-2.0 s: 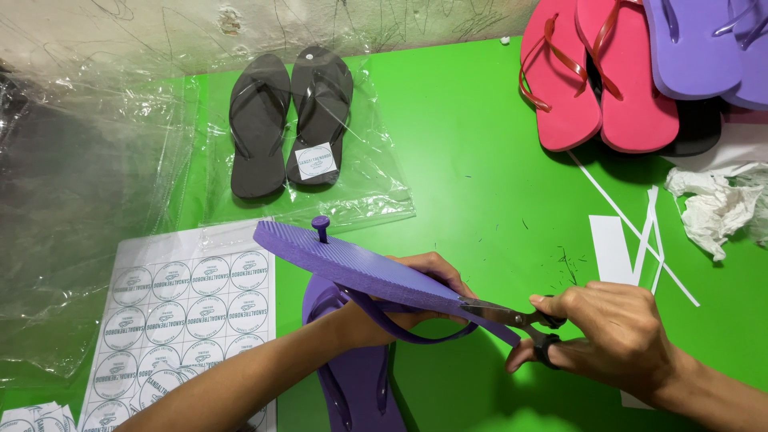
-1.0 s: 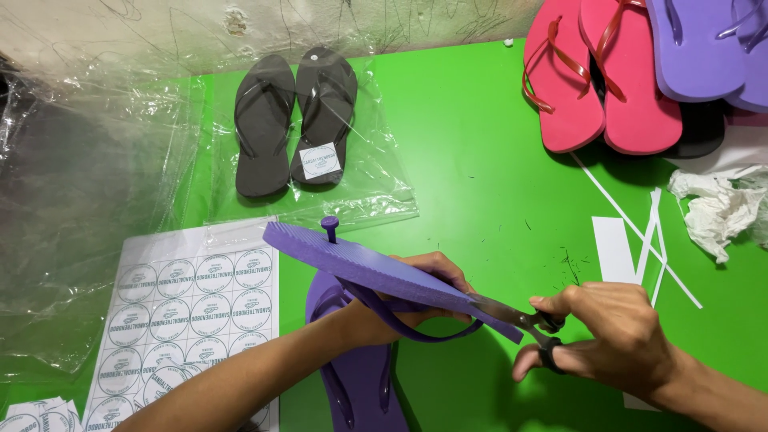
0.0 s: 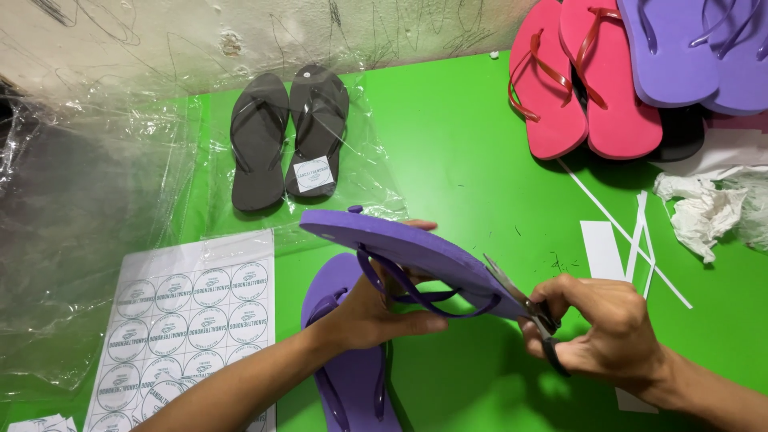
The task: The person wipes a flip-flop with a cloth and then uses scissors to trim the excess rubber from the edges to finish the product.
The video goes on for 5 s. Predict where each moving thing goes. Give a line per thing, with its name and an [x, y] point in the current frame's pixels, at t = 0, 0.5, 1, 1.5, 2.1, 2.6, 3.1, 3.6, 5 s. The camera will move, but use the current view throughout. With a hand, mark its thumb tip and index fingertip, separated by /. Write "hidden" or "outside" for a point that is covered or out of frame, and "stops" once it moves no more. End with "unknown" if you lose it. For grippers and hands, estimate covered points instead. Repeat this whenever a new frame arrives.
purple flip-flop: [414, 256] [416, 259] [416, 259] [417, 259] [416, 261] [420, 270] [420, 275] [422, 275] [427, 274]
black-handled scissors: [532, 310] [530, 313] [525, 306] [523, 313] [528, 319] [525, 315] [521, 319] stops
left hand: [441, 324]/[433, 230] [426, 272]/[423, 253] [427, 271]/[422, 254] [426, 272]/[421, 253] [422, 271]/[420, 253] [432, 284]/[425, 258] [432, 288]/[427, 264] [435, 289]/[433, 270] [438, 291]/[431, 280]
right hand: [531, 321]/[536, 306] [512, 357]/[543, 306] [511, 354]/[548, 305] [510, 357]/[546, 318] [523, 379]/[552, 332] [511, 372]/[549, 320] [503, 354]/[548, 325] [505, 372]/[544, 337] [502, 386]/[548, 323]

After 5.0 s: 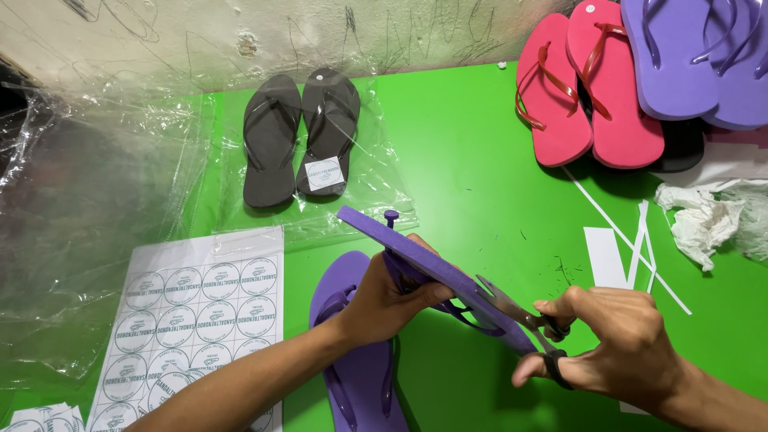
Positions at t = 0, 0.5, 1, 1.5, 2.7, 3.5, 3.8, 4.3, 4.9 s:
black-handled scissors: [529, 322] [528, 315] [530, 312] [526, 310] [527, 302] [527, 300] stops
left hand: [449, 288]/[443, 278] [451, 289]/[450, 276] [451, 289]/[448, 276] [451, 290]/[459, 281] stops
right hand: [509, 385]/[554, 324] [507, 370]/[554, 318] [508, 355]/[556, 321] [505, 372]/[553, 316] [506, 356]/[575, 320] [510, 361]/[574, 317] [515, 351]/[575, 309] [519, 354]/[579, 306] [515, 360]/[574, 306]

